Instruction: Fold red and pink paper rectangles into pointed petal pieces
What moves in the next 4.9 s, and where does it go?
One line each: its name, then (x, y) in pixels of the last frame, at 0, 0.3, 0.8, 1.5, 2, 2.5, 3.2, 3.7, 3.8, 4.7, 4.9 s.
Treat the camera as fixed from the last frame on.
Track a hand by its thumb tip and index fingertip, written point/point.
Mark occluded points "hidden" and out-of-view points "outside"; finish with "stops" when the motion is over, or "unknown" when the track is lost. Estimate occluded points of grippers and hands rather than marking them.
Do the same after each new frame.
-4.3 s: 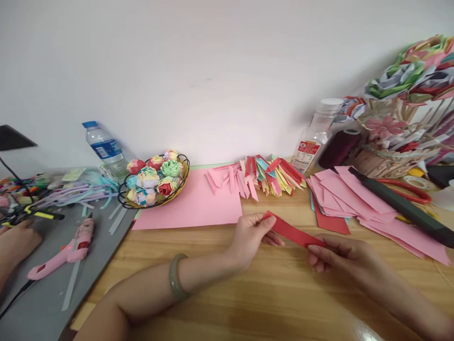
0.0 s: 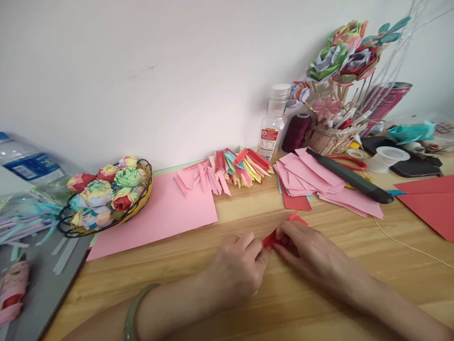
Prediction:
red paper rectangle: (282, 232) (284, 237) (288, 262) (292, 262) (290, 265) (291, 266) (292, 265) (292, 264) (292, 264) (275, 236) (271, 233)
left hand: (260, 260)/(262, 256) (260, 256)/(258, 258) (262, 243)/(260, 241) (264, 242)/(260, 246) (265, 242)/(262, 245) (267, 245)/(267, 242) (267, 245)/(267, 242) (267, 245)/(269, 242) (268, 245)/(268, 243) (271, 253)/(271, 252) (265, 253)/(264, 255)
right hand: (279, 241)/(279, 248) (292, 259)/(275, 253) (275, 247)/(264, 252) (279, 231)/(272, 228) (281, 242)/(271, 241) (280, 244)/(272, 242) (288, 248)/(272, 240) (288, 239)/(273, 235) (286, 240)/(270, 235) (292, 258)/(284, 260) (281, 250)/(277, 256)

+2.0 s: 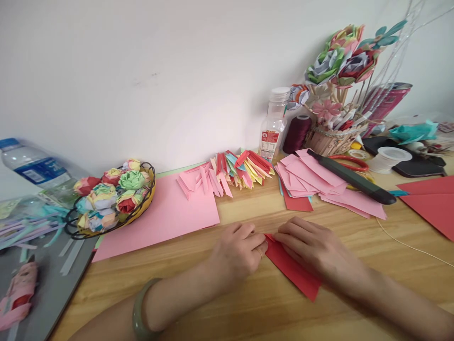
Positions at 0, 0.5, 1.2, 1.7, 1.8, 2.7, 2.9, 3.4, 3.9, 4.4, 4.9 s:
red paper rectangle: (292, 266) (293, 267) (294, 266) (294, 265) (294, 266) (276, 237) (272, 235) (269, 233) (268, 232) (270, 232) (272, 233)
left hand: (267, 244)/(264, 247) (268, 246)/(268, 243) (269, 246)/(269, 244) (269, 246)/(270, 244) (269, 246)/(270, 244) (273, 254)/(273, 253) (267, 254)/(266, 256) (264, 261)/(264, 259) (265, 258)/(266, 251) (266, 256)/(266, 255) (265, 265)/(269, 251)
right hand: (283, 244)/(273, 243) (282, 246)/(274, 243) (290, 249)/(274, 242) (290, 240)/(274, 236) (287, 242)/(271, 237) (293, 259)/(286, 261) (283, 251)/(279, 257) (279, 245)/(282, 257) (276, 242)/(282, 253) (282, 250)/(273, 252) (293, 269)/(273, 252)

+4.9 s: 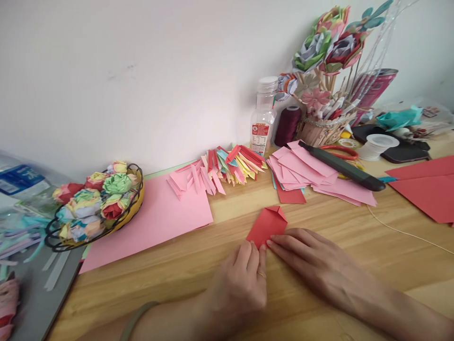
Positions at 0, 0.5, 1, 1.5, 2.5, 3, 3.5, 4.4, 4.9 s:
red paper rectangle: (266, 228) (268, 228) (272, 243) (277, 253) (275, 256) (274, 258) (275, 258) (270, 218) (265, 220)
left hand: (261, 261)/(264, 247) (261, 258)/(262, 248) (255, 241)/(258, 234) (258, 236)/(256, 238) (256, 235)/(256, 238) (255, 237)/(258, 236) (257, 239)/(258, 236) (257, 239)/(265, 239) (252, 237)/(260, 238)
right hand: (289, 263)/(268, 247) (296, 266)/(272, 247) (284, 284)/(256, 271) (268, 224)/(269, 228) (272, 239)/(265, 238) (271, 239)/(266, 242) (275, 238)/(263, 237) (284, 229)/(277, 227) (274, 238)/(269, 242)

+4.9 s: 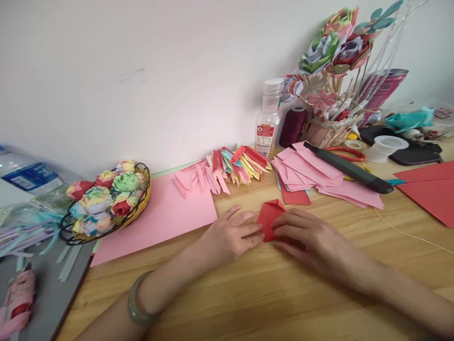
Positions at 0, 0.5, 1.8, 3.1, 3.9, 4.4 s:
red paper rectangle: (270, 221) (269, 220) (268, 220) (265, 226) (260, 219) (259, 219)
left hand: (257, 236)/(264, 237) (260, 243)/(266, 239) (271, 245)/(267, 243) (258, 237)/(254, 241) (248, 228)/(252, 234) (248, 225)/(250, 231)
right hand: (278, 238)/(273, 242) (276, 231)/(278, 242) (274, 229)/(278, 239) (294, 231)/(279, 215) (281, 221)/(279, 227) (275, 216)/(280, 224)

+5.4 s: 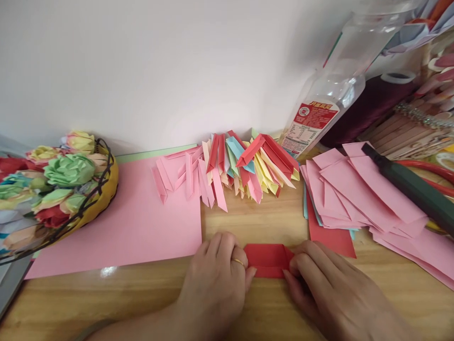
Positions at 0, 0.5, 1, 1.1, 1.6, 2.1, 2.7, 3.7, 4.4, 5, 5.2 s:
red paper rectangle: (267, 260) (268, 261) (269, 261) (269, 261) (268, 267) (274, 290) (267, 325) (278, 311) (277, 300) (278, 294) (277, 288)
left hand: (239, 260)/(241, 264) (240, 259)/(240, 268) (258, 275)/(264, 274) (256, 287)/(269, 274) (244, 310)/(255, 280) (246, 318)/(249, 296) (255, 299)/(260, 267) (258, 313)/(265, 308) (259, 312)/(260, 308) (256, 295)/(254, 304) (253, 285)/(253, 298)
right hand: (294, 267)/(296, 281) (292, 265)/(300, 281) (323, 306)/(275, 280) (326, 308)/(276, 280) (340, 317)/(288, 286) outside/(296, 320) outside (305, 319)/(287, 290) (314, 313)/(296, 294) (309, 306)/(302, 305) (308, 293)/(307, 303)

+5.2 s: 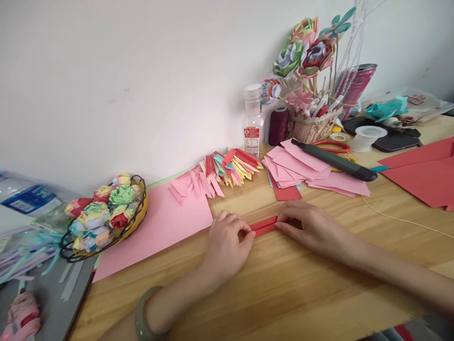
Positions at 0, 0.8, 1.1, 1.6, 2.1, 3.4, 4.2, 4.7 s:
red paper rectangle: (263, 226) (261, 229) (259, 229) (258, 230) (262, 230) (259, 232) (254, 230) (256, 230)
left hand: (250, 231)/(251, 237) (247, 232)/(249, 230) (244, 233)/(249, 232) (244, 249)/(252, 241) (246, 245)/(259, 240) (253, 242)/(255, 240) (242, 228)/(242, 232) (248, 232)/(248, 230)
right hand: (278, 220)/(282, 230) (279, 227)/(267, 224) (278, 242)/(262, 234) (284, 247)/(263, 235) (291, 246)/(264, 233) (273, 237)/(268, 236) (264, 222)/(267, 228) (266, 225)/(267, 232)

